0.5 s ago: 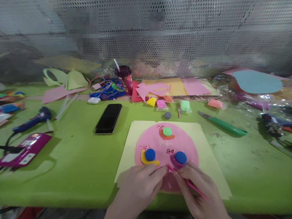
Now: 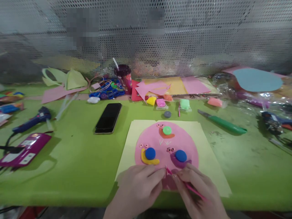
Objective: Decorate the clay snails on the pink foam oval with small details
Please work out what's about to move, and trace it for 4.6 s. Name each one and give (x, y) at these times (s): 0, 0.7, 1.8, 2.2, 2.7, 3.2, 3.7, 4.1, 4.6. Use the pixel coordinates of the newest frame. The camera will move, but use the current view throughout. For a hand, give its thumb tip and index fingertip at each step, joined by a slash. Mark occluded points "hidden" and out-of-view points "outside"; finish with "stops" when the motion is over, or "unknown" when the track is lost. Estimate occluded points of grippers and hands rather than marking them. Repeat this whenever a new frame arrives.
yellow paper with pink oval and clay snails: (167, 153) (167, 153) (167, 153) (167, 153) (167, 153) (159, 159) (145, 143) (143, 143) (145, 137)
pink sculpting tool: (187, 184) (187, 188) (187, 190) (193, 190) (221, 158) (219, 160) (182, 133) (166, 131) (196, 114)
left hand: (158, 176)/(165, 174) (156, 180)/(163, 180) (157, 180)/(164, 182) (161, 184)/(169, 178) (161, 184)/(168, 179) (151, 194)/(159, 185) (140, 173)/(147, 164) (139, 171)/(145, 164) (139, 162)/(146, 153)
right hand: (179, 178)/(178, 186) (180, 181)/(184, 193) (180, 182)/(184, 195) (184, 182)/(183, 190) (211, 155)/(206, 146) (202, 158)/(202, 141) (184, 143)/(170, 127) (180, 155)/(157, 136) (189, 115)/(182, 107)

